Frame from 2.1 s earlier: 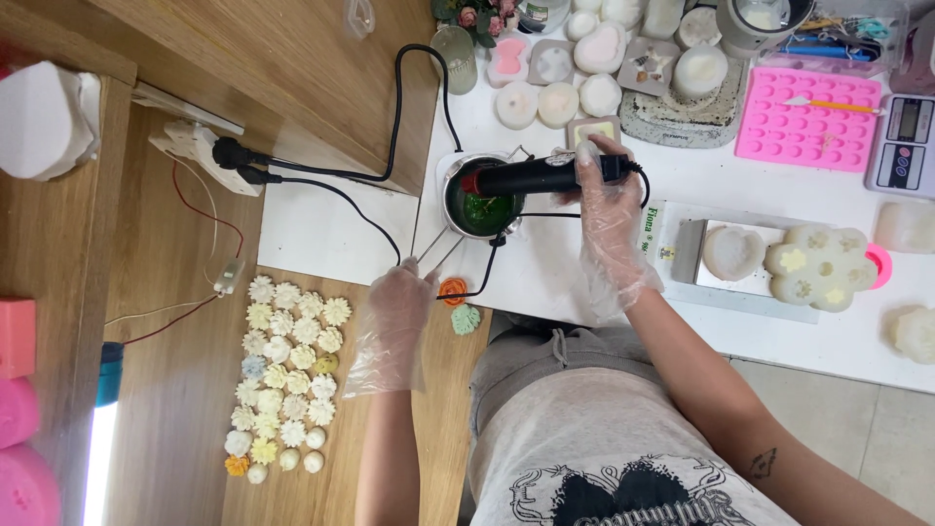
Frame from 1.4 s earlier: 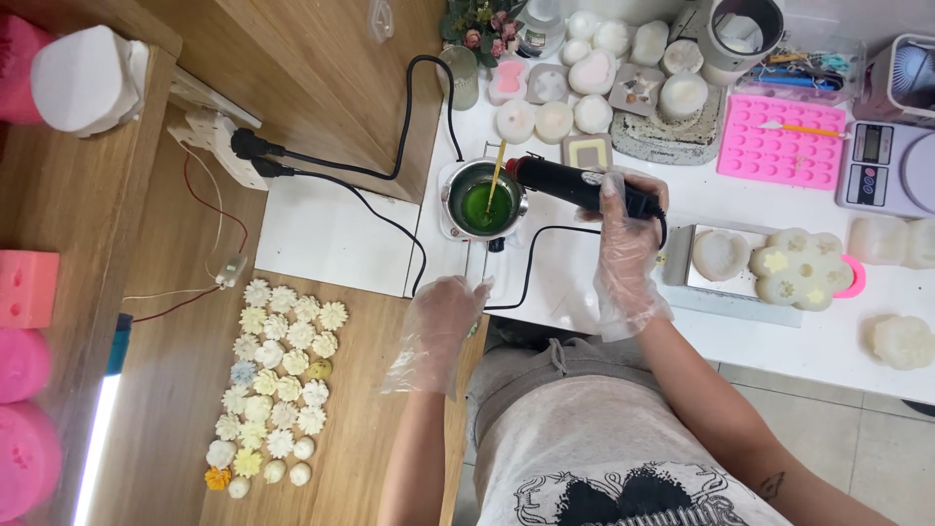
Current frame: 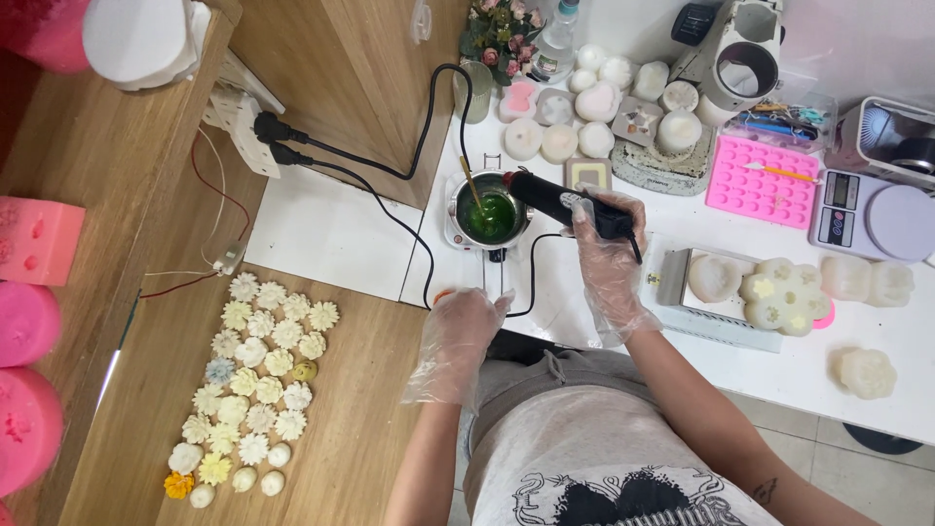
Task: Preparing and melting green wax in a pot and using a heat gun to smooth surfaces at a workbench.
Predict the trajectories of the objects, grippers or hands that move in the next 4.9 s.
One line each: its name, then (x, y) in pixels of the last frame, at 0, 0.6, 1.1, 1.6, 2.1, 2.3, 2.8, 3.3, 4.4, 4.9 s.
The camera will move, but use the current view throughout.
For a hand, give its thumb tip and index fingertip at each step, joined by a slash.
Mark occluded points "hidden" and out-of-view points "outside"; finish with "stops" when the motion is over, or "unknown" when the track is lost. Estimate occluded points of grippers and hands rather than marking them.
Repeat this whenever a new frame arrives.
black heat gun with red nozzle: (570, 206) (517, 183) (574, 190) (564, 194) (558, 196) (552, 197) (555, 199) (562, 198) (541, 195) (546, 196)
right hand: (576, 212)/(600, 198) (523, 191)/(544, 173) (581, 193)/(608, 182) (570, 200)/(596, 185) (562, 200)/(587, 185) (557, 202)/(580, 187) (560, 205)/(584, 190) (568, 202)/(593, 187) (548, 201)/(570, 187) (554, 199)/(576, 187)

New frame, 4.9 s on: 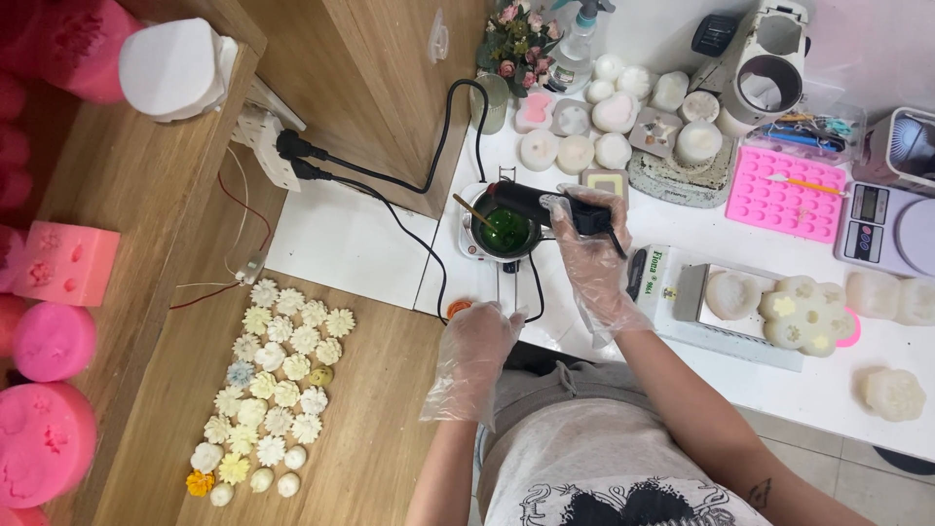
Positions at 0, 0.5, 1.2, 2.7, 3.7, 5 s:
black heat gun with red nozzle: (548, 207) (545, 214) (612, 189) (610, 173) (609, 184) (482, 170)
left hand: (524, 315)/(497, 323) (524, 316)/(493, 326) (531, 312)/(498, 320) (543, 315)/(502, 290) (550, 329)/(532, 313) (561, 304)/(550, 316)
right hand: (556, 211)/(578, 199) (560, 213)/(582, 200) (645, 173)/(651, 171) (635, 152)/(649, 142) (627, 165)/(644, 157) (455, 182)/(478, 147)

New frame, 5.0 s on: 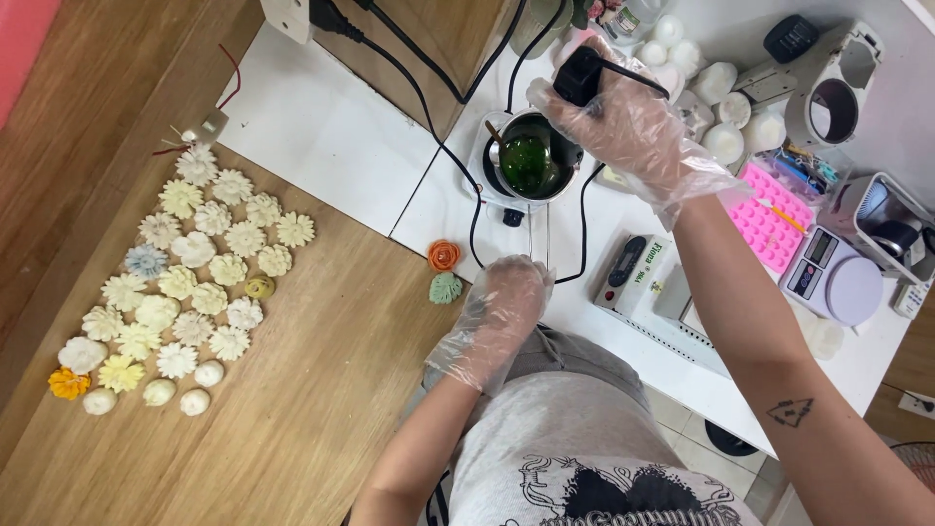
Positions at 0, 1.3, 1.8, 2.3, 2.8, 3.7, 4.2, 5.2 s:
black heat gun with red nozzle: (570, 99) (573, 91) (583, 89) (582, 101) (591, 91) (579, 93) (615, 106) (601, 97)
left hand: (550, 273)/(532, 282) (549, 275)/(534, 289) (549, 281)/(527, 300) (551, 277)/(527, 298) (550, 274)/(530, 297) (549, 274)/(528, 295) (549, 270)/(527, 293) (546, 251)/(537, 264)
right hand: (539, 99)/(572, 71) (543, 98)/(573, 84) (559, 95)/(575, 81) (579, 62)/(591, 72) (568, 78)/(589, 72) (582, 69)/(583, 57) (611, 91)/(635, 74) (601, 91)/(620, 72)

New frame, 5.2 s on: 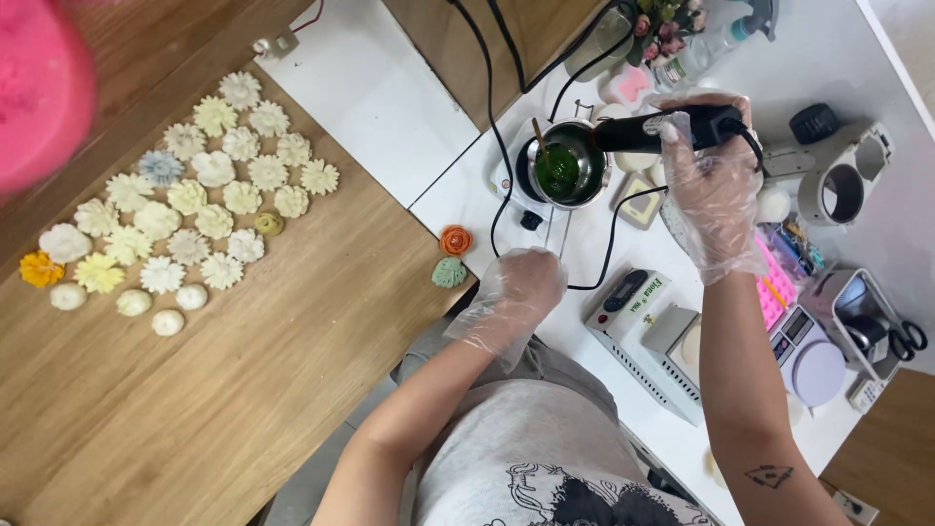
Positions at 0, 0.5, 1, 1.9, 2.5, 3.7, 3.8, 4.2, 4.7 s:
black heat gun with red nozzle: (660, 131) (633, 126) (624, 126) (639, 133) (643, 133) (649, 144) (649, 143) (644, 145) (651, 140)
right hand: (664, 124)/(682, 115) (631, 122)/(656, 103) (616, 125)/(640, 108) (629, 131)/(651, 108) (634, 134)/(658, 109) (636, 130)/(667, 114) (635, 133)/(665, 116) (631, 129)/(662, 116) (644, 131)/(661, 115)

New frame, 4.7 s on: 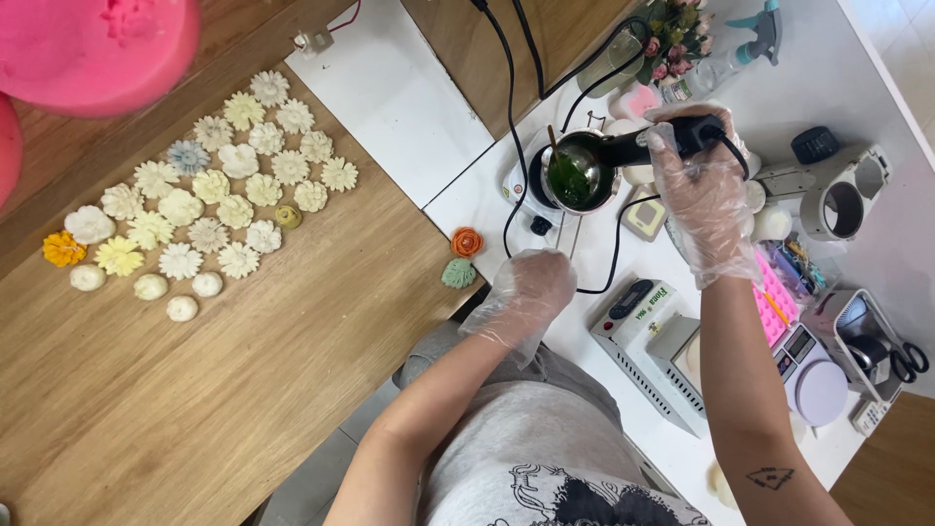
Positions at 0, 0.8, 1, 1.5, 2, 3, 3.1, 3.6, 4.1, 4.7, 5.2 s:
black heat gun with red nozzle: (657, 143) (668, 166) (672, 179) (685, 183) (681, 175) (670, 182) (676, 177) (680, 189) (679, 191) (699, 196) (696, 190)
small steel melting pot with wire handle: (580, 174) (586, 180) (587, 180) (606, 176) stops
left hand: (562, 271)/(553, 284) (555, 281)/(528, 292) (550, 284)/(520, 293) (564, 274)/(535, 289) (563, 276)/(533, 289) (560, 277)/(530, 290) (563, 278)/(532, 292) (554, 279)/(523, 290) (552, 279)/(522, 291) (551, 279)/(520, 293) (559, 276)/(531, 291)
right hand: (651, 134)/(667, 119) (686, 144)/(687, 145) (686, 157)/(690, 164) (704, 160)/(699, 166) (699, 160)/(696, 166) (692, 166)/(675, 171) (699, 165)/(690, 164) (698, 177)/(692, 176) (699, 181)/(695, 177) (711, 195)/(715, 194) (706, 186)/(714, 187)

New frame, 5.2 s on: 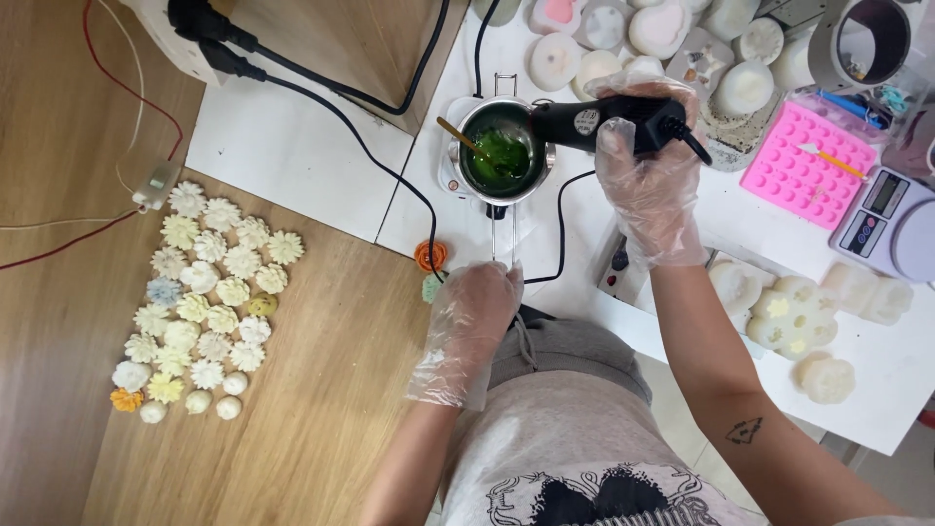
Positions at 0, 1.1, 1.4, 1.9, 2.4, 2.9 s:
black heat gun with red nozzle: (602, 124) (630, 119) (634, 126) (388, 327) (364, 264) (320, 173)
small steel melting pot with wire handle: (501, 150) (503, 168) (506, 187) stops
left hand: (517, 264)/(501, 287) (513, 273)/(496, 284) (492, 285)/(457, 257) (482, 375)/(423, 279) (340, 262)/(350, 248) (305, 160)/(301, 153)
right hand: (602, 123)/(632, 99) (713, 73)/(724, 62) (784, 106)/(732, 111) (498, 277)/(464, 301) (540, 293)/(526, 312) (518, 216)/(490, 223)

